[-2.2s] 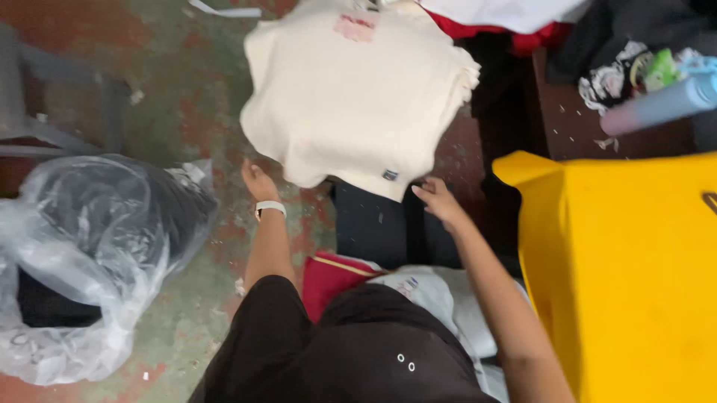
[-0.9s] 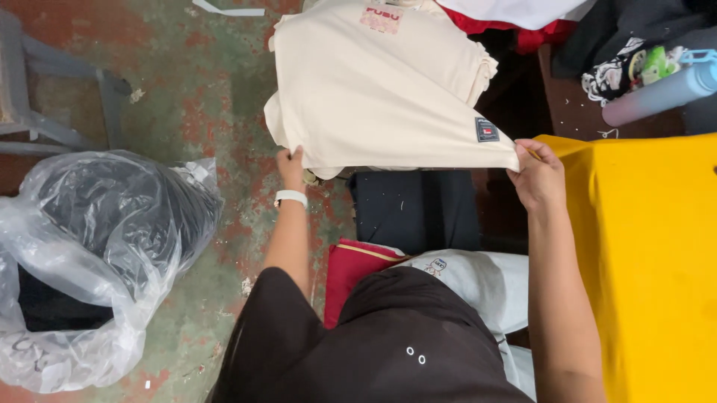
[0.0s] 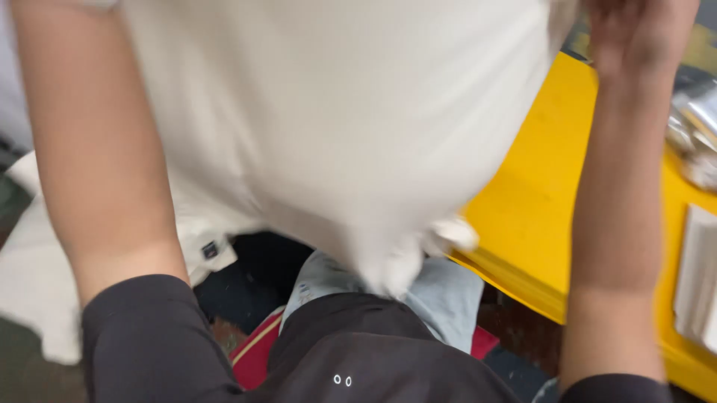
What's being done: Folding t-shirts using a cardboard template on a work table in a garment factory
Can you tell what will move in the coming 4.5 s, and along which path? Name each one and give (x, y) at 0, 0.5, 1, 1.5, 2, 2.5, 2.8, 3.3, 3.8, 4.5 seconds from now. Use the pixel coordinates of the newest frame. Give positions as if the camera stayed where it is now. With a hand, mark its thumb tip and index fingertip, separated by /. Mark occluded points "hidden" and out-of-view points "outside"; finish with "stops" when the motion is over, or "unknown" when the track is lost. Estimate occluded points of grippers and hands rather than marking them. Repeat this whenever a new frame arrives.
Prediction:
cream FUBU t-shirt: (347, 123) (632, 97) (547, 148) (545, 145) (559, 138) (548, 145) stops
black thread snips: hidden (433, 36) (433, 36) (433, 36) (517, 61) (540, 112) (532, 127) (551, 131) (547, 149) (550, 160)
left hand: (133, 60)/(142, 44) (478, 53)/(464, 49) (426, 215)/(416, 207) (405, 85)/(391, 68) (470, 99)/(463, 95) (502, 158)/(489, 156) (499, 165)/(490, 164) (518, 177)/(505, 174) (518, 183)/(507, 181) (522, 186)/(511, 182)

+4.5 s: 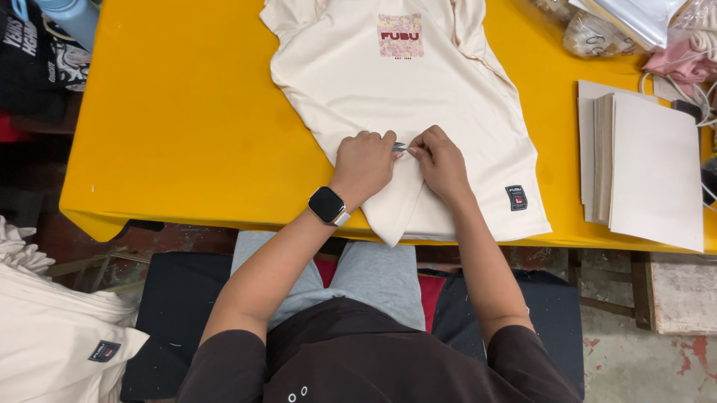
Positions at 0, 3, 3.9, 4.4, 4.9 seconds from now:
cream FUBU t-shirt: (406, 106) (435, 46) (432, 115) (439, 124) (433, 124)
black thread snips: (397, 147) hidden (149, 89) stops
right hand: (411, 147)/(414, 149) (597, 194)/(610, 159) (583, 229)/(595, 221) (552, 207)/(573, 188) (380, 178)/(386, 175)

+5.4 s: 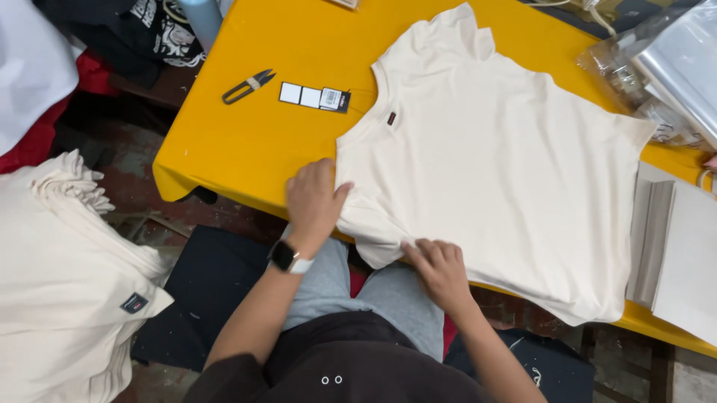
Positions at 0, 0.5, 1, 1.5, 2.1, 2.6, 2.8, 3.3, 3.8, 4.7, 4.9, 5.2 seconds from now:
cream FUBU t-shirt: (487, 174) (480, 182) (474, 180) (474, 181) (474, 192) (463, 182) (462, 180) (465, 177) (468, 183) (452, 148) (444, 146) (449, 154)
left hand: (350, 185)/(332, 167) (343, 244)/(317, 239) (331, 226)/(313, 223) (332, 230)/(311, 225) (330, 225)/(320, 226) (327, 228)/(319, 224) (319, 228)/(313, 222) (330, 185)/(308, 170) (344, 106)/(342, 99) (354, 45)/(349, 34) (343, 42)/(333, 28) (347, 44)/(336, 32)
right hand: (418, 264)/(409, 251) (353, 186)/(334, 182) (331, 176)/(319, 164) (371, 265)/(392, 257) (358, 196)/(343, 187) (327, 179)/(314, 172) (309, 177)/(305, 167) (396, 284)/(389, 279) (454, 180)/(451, 157) (448, 29)/(463, 20) (459, 14)/(477, 2) (570, 92)/(577, 97)

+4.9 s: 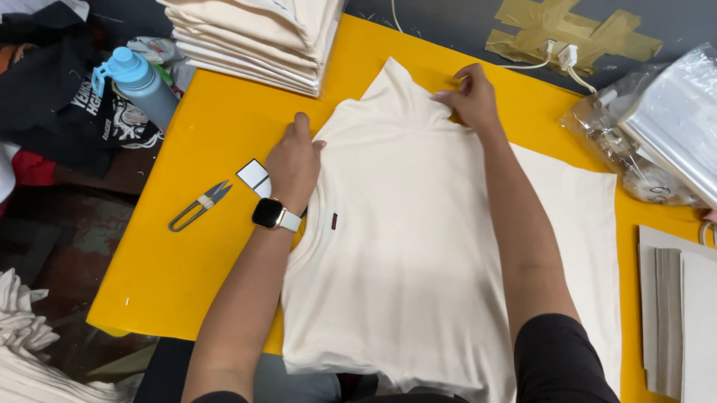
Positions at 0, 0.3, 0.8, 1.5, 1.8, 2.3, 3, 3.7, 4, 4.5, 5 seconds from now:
cream FUBU t-shirt: (443, 246) (448, 250) (450, 258) (429, 244) (425, 249) (448, 248) (460, 276) (447, 252) (449, 280) (436, 292) (430, 292)
left hand: (316, 142)/(303, 130) (321, 146)/(307, 136) (322, 137)/(304, 136) (324, 144)/(309, 136) (296, 139)/(297, 130) (275, 194)/(271, 172) (282, 390)/(254, 393) (287, 380)/(264, 384) (288, 367)/(264, 369) (282, 364)/(260, 367) (286, 371)/(263, 366)
right hand: (442, 92)/(462, 80) (573, 170)/(580, 171) (464, 111)/(462, 101) (347, 108)/(339, 94) (317, 106)/(332, 98) (517, 326)/(529, 288) (620, 394)/(637, 394) (605, 188)/(625, 188) (506, 166)/(514, 152) (278, 305)/(272, 304) (331, 310)/(333, 278)

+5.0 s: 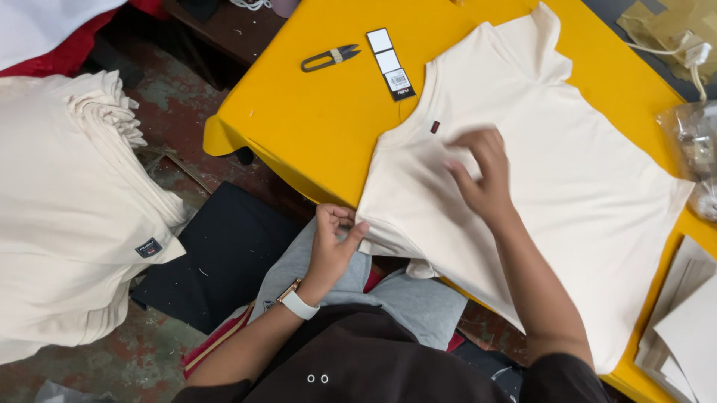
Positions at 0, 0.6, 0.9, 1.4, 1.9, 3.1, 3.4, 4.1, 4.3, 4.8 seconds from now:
cream FUBU t-shirt: (521, 190) (537, 220) (544, 216) (530, 200) stops
grey cardboard sheet: (690, 330) (690, 330) (690, 330) (690, 330) (690, 330) (690, 330) (663, 256) (503, 211) (477, 185) (452, 154)
grey cardboard sheet: hidden hidden hidden hidden hidden (716, 337) (699, 334) stops
left hand: (364, 222)/(344, 214) (352, 220)/(348, 207) (402, 207)/(400, 165) (449, 54)/(432, 43) (490, 89)/(491, 56) (481, 287)/(493, 273) (472, 285)/(483, 273) (459, 241)/(435, 183) (414, 190)/(413, 162) (415, 76)/(417, 75)
right hand: (435, 175)/(444, 151) (446, 329)/(447, 315) (593, 316)/(612, 300) (616, 347)/(620, 364) (621, 334)/(639, 326) (693, 378)/(714, 381) (658, 308)/(667, 300) (584, 238)/(589, 216) (550, 181)/(560, 162) (526, 115)/(534, 93)

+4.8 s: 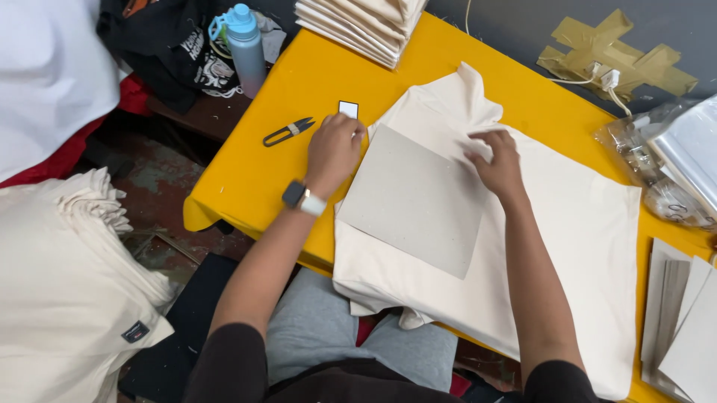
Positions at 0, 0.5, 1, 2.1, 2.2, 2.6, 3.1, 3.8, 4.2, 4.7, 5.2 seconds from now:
cream FUBU t-shirt: (487, 224) (479, 208) (481, 204) (481, 204) (481, 204) (476, 207) (484, 208) (474, 220) stops
grey cardboard sheet: (414, 199) (414, 199) (414, 199) (416, 186) (415, 184) (413, 186) (417, 189) (419, 185) (419, 188) (427, 188) (407, 192)
left hand: (359, 139)/(361, 138) (381, 113)/(379, 107) (371, 102)/(375, 99) (375, 117)/(376, 113) (374, 121)/(376, 119) (372, 116)/(369, 115) (380, 113)/(381, 104) (363, 83)/(369, 70) (377, 112)/(376, 110) (379, 105)/(375, 99) (378, 131)/(375, 115)
right hand: (467, 156)/(469, 137) (387, 95)/(395, 102) (405, 140)/(414, 131) (416, 138)/(421, 128) (414, 133)/(418, 122) (412, 114)/(402, 96) (412, 113)/(404, 94) (441, 141)/(446, 133) (435, 171)/(451, 148) (459, 149)/(460, 134) (432, 156)/(433, 142)

